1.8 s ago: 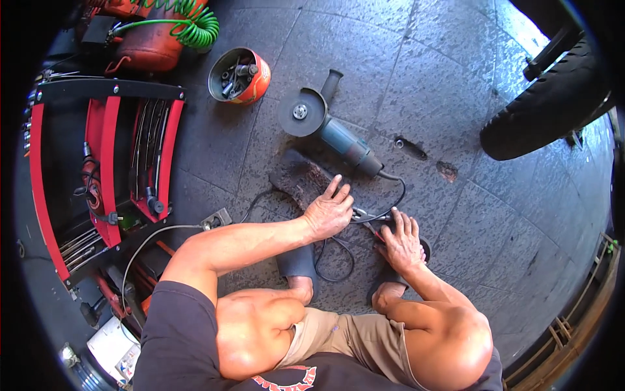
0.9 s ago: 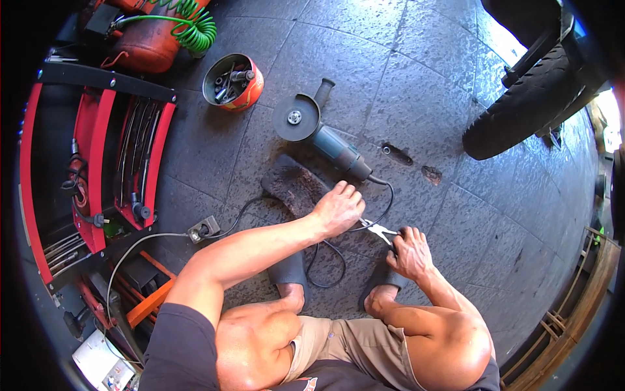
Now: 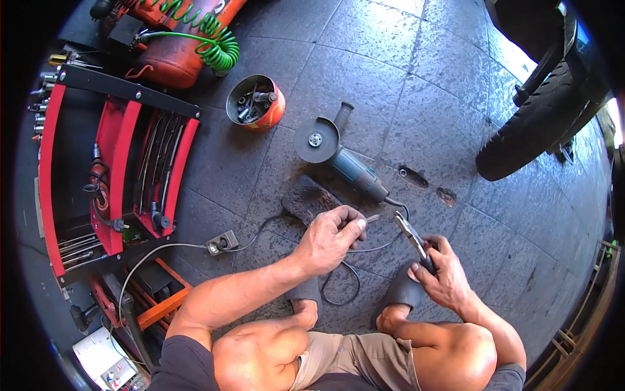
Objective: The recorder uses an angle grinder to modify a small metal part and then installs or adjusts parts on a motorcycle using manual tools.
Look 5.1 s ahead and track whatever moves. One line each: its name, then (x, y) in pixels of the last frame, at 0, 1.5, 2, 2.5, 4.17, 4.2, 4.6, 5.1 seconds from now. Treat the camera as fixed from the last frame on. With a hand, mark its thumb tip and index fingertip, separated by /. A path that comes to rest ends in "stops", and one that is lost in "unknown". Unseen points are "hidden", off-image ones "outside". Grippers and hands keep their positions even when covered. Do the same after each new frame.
red-handled pliers: (414, 240) (388, 245) (385, 242) (381, 239) (309, 211) (306, 212) (310, 210) (333, 217)
blue angle grinder: (345, 163) (345, 163) (345, 163) (345, 163) (338, 166) (332, 167) (337, 164) (358, 164)
small metal part: (372, 218) (373, 231) (371, 224) (367, 219) (309, 192) (307, 193) (305, 187) (339, 199)
left hand: (364, 222)/(362, 227) (366, 243)/(368, 230) (361, 236)/(365, 225) (357, 226)/(368, 223) (306, 228)/(313, 223) (307, 228)/(313, 223) (310, 224)/(325, 224) (350, 246)/(333, 226)
right hand: (415, 270)/(426, 264) (396, 264)/(410, 257) (392, 263)/(406, 256) (393, 261)/(405, 254) (345, 157)/(344, 169) (345, 148)/(336, 172) (344, 156)/(331, 163) (353, 159)/(357, 161)

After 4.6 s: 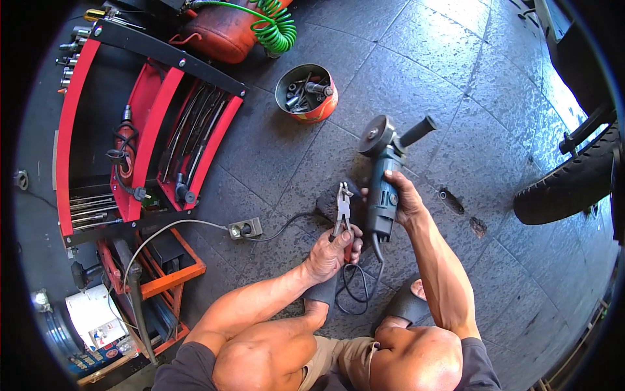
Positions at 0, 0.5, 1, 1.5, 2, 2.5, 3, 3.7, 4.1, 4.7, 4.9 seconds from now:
red-handled pliers: (344, 214) (365, 227) (363, 228) (376, 223) (381, 217) (386, 215) (390, 216) stops
blue angle grinder: (385, 176) (409, 184) (412, 192) (433, 266) (420, 266) (412, 263) (409, 264) (410, 268) stops
small metal part: (347, 193) (379, 212) (378, 211) (395, 210) (398, 205) (403, 202) (406, 201) stops
left hand: (345, 232)/(358, 233) (380, 260)/(367, 238) (369, 255)/(362, 240) (372, 238)/(364, 233) (373, 227)/(366, 232) (381, 224)/(369, 228) (386, 227)/(372, 231) stops
right hand: (391, 169)/(375, 172) (401, 175)/(403, 176) (410, 181)/(416, 181) (433, 283)/(454, 256) (417, 285)/(435, 255) (422, 282)/(424, 263) (421, 280)/(431, 259) (422, 284)/(433, 259) (425, 283)/(437, 258) (426, 284)/(435, 259) (424, 285)/(432, 262)

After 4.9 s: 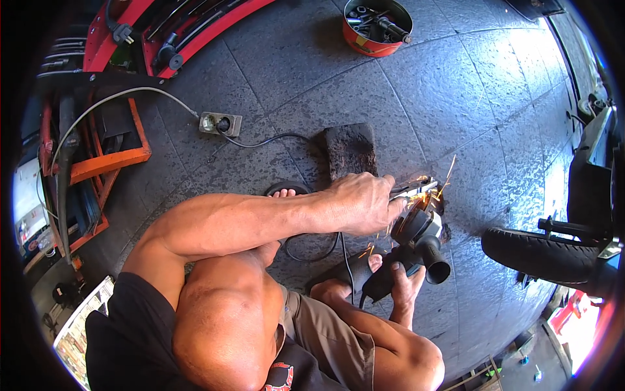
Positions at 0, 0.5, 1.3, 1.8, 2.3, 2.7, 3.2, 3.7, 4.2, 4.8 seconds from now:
red-handled pliers: (407, 191) (393, 169) (404, 177) (406, 186) (403, 190) (401, 191) (399, 168) (401, 168) (398, 167) (418, 189)
blue angle grinder: (407, 249) (427, 257) (428, 254) (426, 252) (425, 252) (426, 253) (430, 256) (427, 253) stops
small metal part: (431, 187) (427, 164) (428, 181) (431, 188) (427, 193) (425, 190) (423, 172) (423, 158) (422, 170) (448, 184)
left hand: (400, 201)/(376, 194) (385, 170)/(381, 193) (390, 191)/(382, 190) (396, 201)/(382, 192) (389, 207)/(380, 195) (389, 205)/(378, 195) (386, 186)/(379, 188) (381, 167)/(388, 203) (387, 186)/(378, 188) (409, 200)/(391, 192)
right hand: (395, 265)/(405, 246) (408, 271)/(432, 251) (403, 279)/(436, 261) (399, 272)/(430, 257) (398, 279)/(429, 256) (399, 279)/(432, 255) (404, 279)/(434, 262) (403, 283)/(439, 258) (401, 283)/(436, 256) (407, 281)/(422, 254)

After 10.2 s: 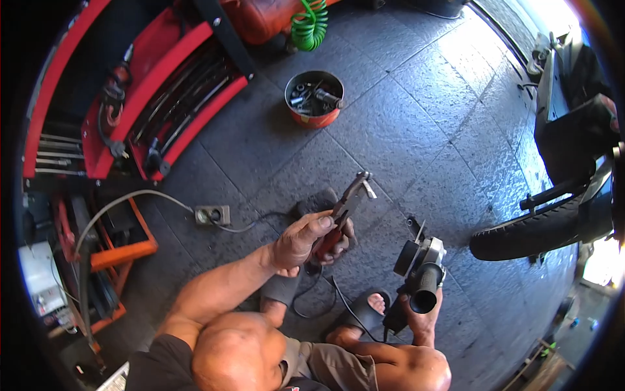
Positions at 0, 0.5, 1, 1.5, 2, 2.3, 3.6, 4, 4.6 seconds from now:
red-handled pliers: (344, 209) (342, 208) (354, 209) (373, 227) (381, 227) stops
small metal part: (368, 189) (359, 179) (379, 199) (401, 213) stops
left hand: (335, 222)/(351, 237) (322, 209)/(352, 238) (346, 231)/(350, 228) (366, 242)/(352, 237) (372, 245)/(357, 238) stops
right hand: (404, 294)/(421, 272) (395, 295)/(419, 271) (398, 295)/(421, 271) (395, 302)/(410, 278) (400, 300)/(407, 278) (404, 302)/(410, 279) unknown

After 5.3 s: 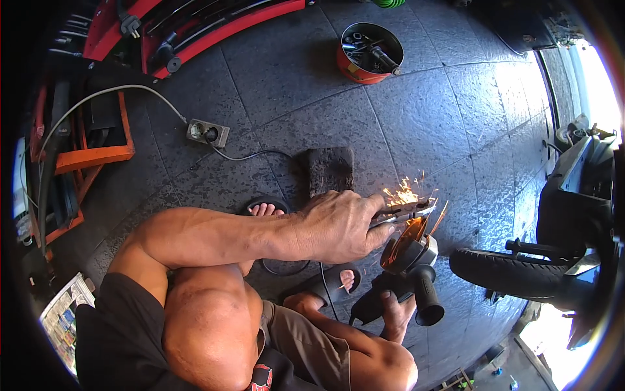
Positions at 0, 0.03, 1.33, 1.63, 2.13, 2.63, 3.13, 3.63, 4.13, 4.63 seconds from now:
red-handled pliers: (398, 212) (398, 215) (392, 191) (382, 202) (358, 198) (269, 129) (194, 116) (219, 123) (300, 109) (444, 385)
blue angle grinder: (401, 271) (402, 271) (407, 270) (412, 264) (423, 220) (377, 142) (319, 106) (309, 106) (328, 113) (328, 113)
small metal part: (427, 207) (426, 209) (425, 180) (410, 189) (374, 178) (278, 101) (206, 90) (238, 98) (327, 96) (466, 359)
left hand: (387, 228)/(372, 212) (387, 228)/(372, 212) (375, 183)/(378, 223) (374, 218)/(376, 229) (373, 224)/(361, 226) (284, 150)/(284, 153) (206, 142)/(214, 136) (229, 150)/(219, 143) (297, 132)/(289, 122) outside
right hand: (384, 292)/(396, 270) (384, 292)/(396, 271) (384, 288)/(404, 270) (401, 280)/(404, 258) (424, 226)/(418, 203) (394, 144)/(362, 142) (326, 90)/(311, 113) (323, 88)/(301, 116) (363, 141)/(373, 130) outside

